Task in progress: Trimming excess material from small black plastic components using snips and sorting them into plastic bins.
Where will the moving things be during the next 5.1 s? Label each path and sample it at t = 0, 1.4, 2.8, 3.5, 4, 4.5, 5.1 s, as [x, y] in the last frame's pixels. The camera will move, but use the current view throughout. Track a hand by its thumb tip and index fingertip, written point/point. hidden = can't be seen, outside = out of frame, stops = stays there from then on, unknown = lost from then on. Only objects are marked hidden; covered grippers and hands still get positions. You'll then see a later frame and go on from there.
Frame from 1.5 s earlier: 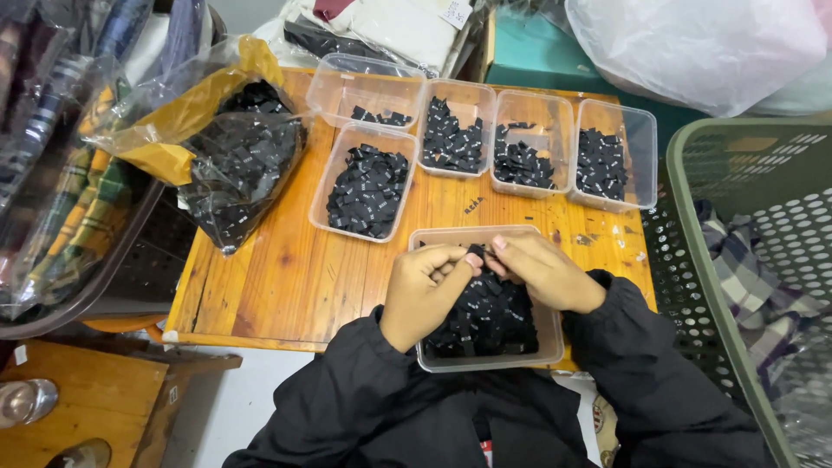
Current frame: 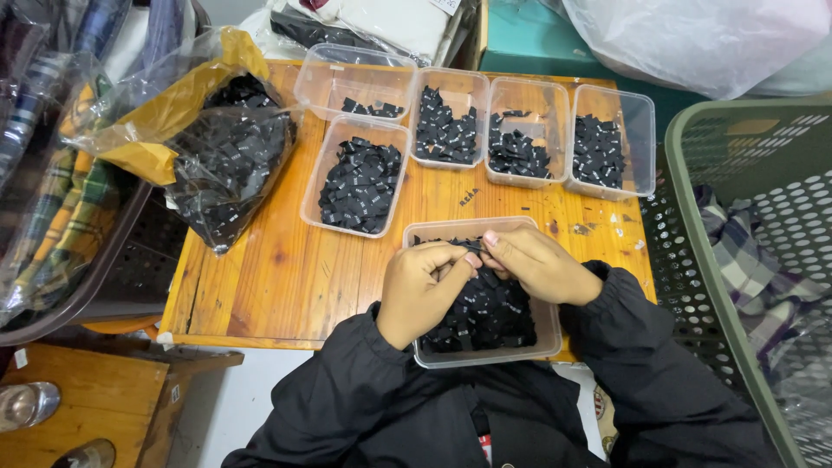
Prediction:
black metal thread snips: [478, 246] [516, 242] [524, 235] [499, 253] stops
left hand: [473, 255]/[479, 267] [485, 261]/[489, 243] [470, 256]/[475, 253] [481, 243]/[486, 238] [482, 241]/[489, 230] [480, 241]/[487, 229] [474, 242]/[482, 234]
right hand: [484, 229]/[509, 272] [482, 267]/[494, 266] [547, 207]/[493, 243] [505, 229]/[496, 272] [500, 229]/[499, 274] stops

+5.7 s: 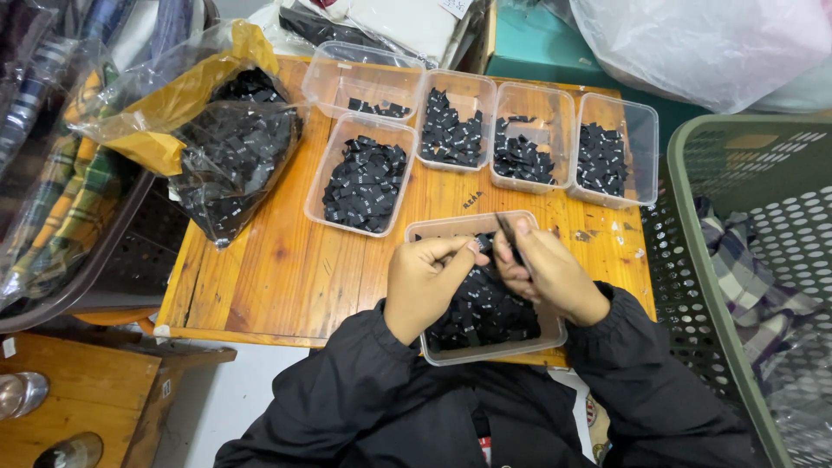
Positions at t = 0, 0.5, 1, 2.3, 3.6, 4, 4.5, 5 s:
black metal thread snips: [512, 242] [518, 234] [503, 233] [443, 274] [492, 237] [488, 242] [477, 276] [473, 273]
left hand: [475, 244]/[484, 238] [480, 257]/[484, 242] [383, 198]/[383, 199] [409, 291]/[421, 271] [431, 272]/[446, 267] [456, 273]/[456, 272] [447, 268]/[449, 268] [442, 265]/[449, 261]
right hand: [519, 219]/[502, 261] [490, 250]/[488, 243] [494, 242]/[482, 246] [440, 288]/[430, 273] [460, 251]/[463, 265] [464, 249]/[454, 270] [464, 248]/[472, 292] [465, 242]/[473, 291]

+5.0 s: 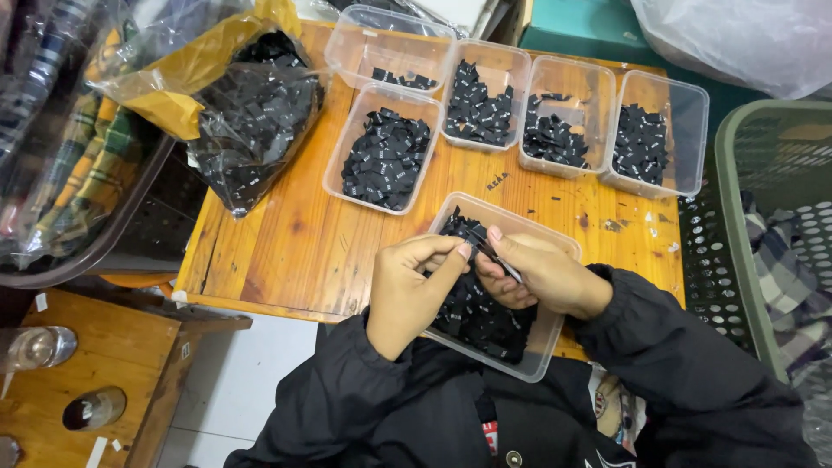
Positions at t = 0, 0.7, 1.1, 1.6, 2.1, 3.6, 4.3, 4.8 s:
black metal thread snips: [495, 259] [499, 260] [499, 259] [498, 258] [498, 258] [492, 253] [521, 225] [515, 230]
left hand: [463, 248]/[471, 244] [467, 252]/[474, 243] [467, 250]/[475, 244] [467, 251]/[475, 244] [467, 252]/[475, 247] [467, 254]/[475, 247] [471, 265]/[481, 255] [476, 260]/[481, 256]
right hand: [489, 225]/[494, 277] [488, 224]/[501, 274] [489, 225]/[505, 273] [487, 227]/[506, 273] [486, 228]/[507, 275] [486, 226]/[507, 271] [486, 237]/[483, 243] [482, 247]/[480, 248]

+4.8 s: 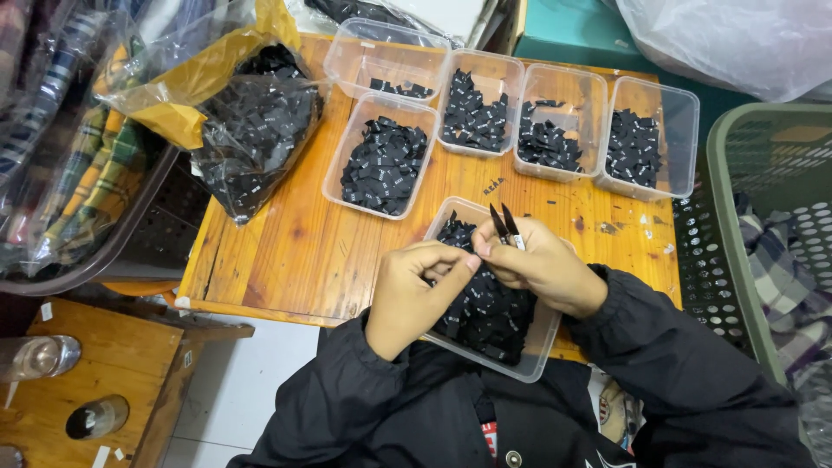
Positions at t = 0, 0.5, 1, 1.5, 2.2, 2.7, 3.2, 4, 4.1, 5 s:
black metal thread snips: [510, 231] [508, 235] [508, 235] [502, 263] stops
small black tag piece: [476, 256] [467, 253] [468, 259] [468, 236] [471, 241] stops
left hand: [471, 261]/[476, 257] [461, 251]/[465, 248] [470, 266]/[468, 258] [468, 246]/[472, 234] [468, 251]/[472, 236] [469, 251]/[474, 237] [464, 252]/[471, 239] stops
right hand: [478, 248]/[476, 250] [472, 264]/[470, 255] [477, 250]/[474, 249] [492, 228]/[481, 264] [491, 229]/[485, 264] stops

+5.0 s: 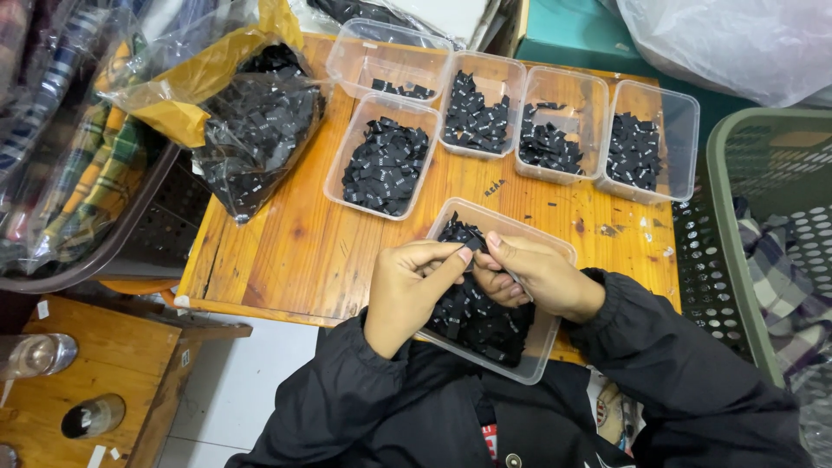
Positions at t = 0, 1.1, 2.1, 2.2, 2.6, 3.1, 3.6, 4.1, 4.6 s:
black metal thread snips: [503, 266] [519, 224] [441, 143] [471, 151] [505, 237] [509, 234] [490, 259] [484, 260] [483, 258]
small black tag piece: [472, 244] [479, 242] [410, 163] hidden hidden hidden hidden hidden hidden
left hand: [465, 254]/[470, 243] [461, 260]/[472, 240] [455, 262]/[457, 226] [455, 263]/[455, 227] [460, 262]/[458, 237] stops
right hand: [487, 232]/[491, 269] [491, 238]/[487, 232] [410, 157]/[412, 150] [430, 162]/[434, 171] [474, 259]/[470, 248] [508, 204]/[480, 242] [480, 230]/[483, 274] [476, 232]/[488, 274] [474, 233]/[491, 276]

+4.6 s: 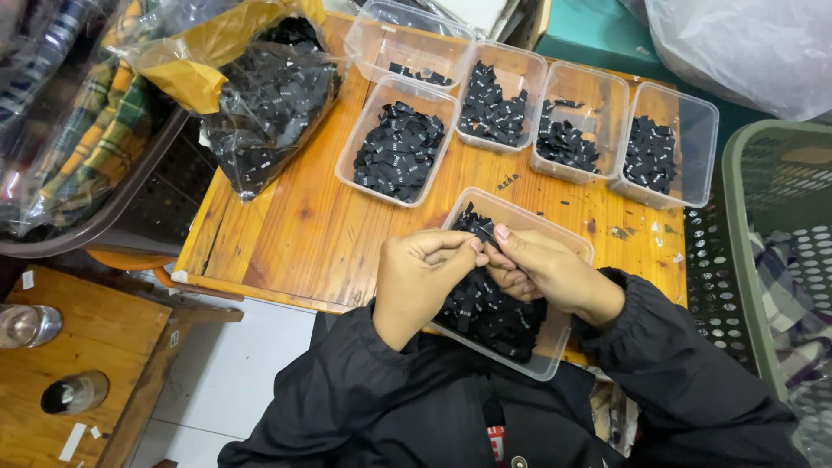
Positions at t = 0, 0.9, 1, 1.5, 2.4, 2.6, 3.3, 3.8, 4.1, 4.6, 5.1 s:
black metal thread snips: [501, 248] [498, 247] [499, 247] [498, 248] [525, 219] [526, 215] [525, 226] [520, 231] [523, 229] [524, 226] [527, 222]
left hand: [480, 239]/[482, 229] [478, 238]/[482, 229] [478, 237]/[482, 229] [479, 243]/[483, 236] [479, 250]/[484, 243] [481, 252]/[486, 246] [484, 250]/[489, 243] [482, 240]/[480, 235] stops
right hand: [494, 222]/[508, 267] [496, 225]/[513, 269] [495, 226]/[512, 269] [494, 224]/[513, 269] [498, 235]/[492, 233] [501, 228]/[497, 229] [489, 244]/[487, 234] [484, 258]/[482, 244] [483, 252]/[483, 239] [485, 242]/[486, 232] [484, 244]/[484, 229]

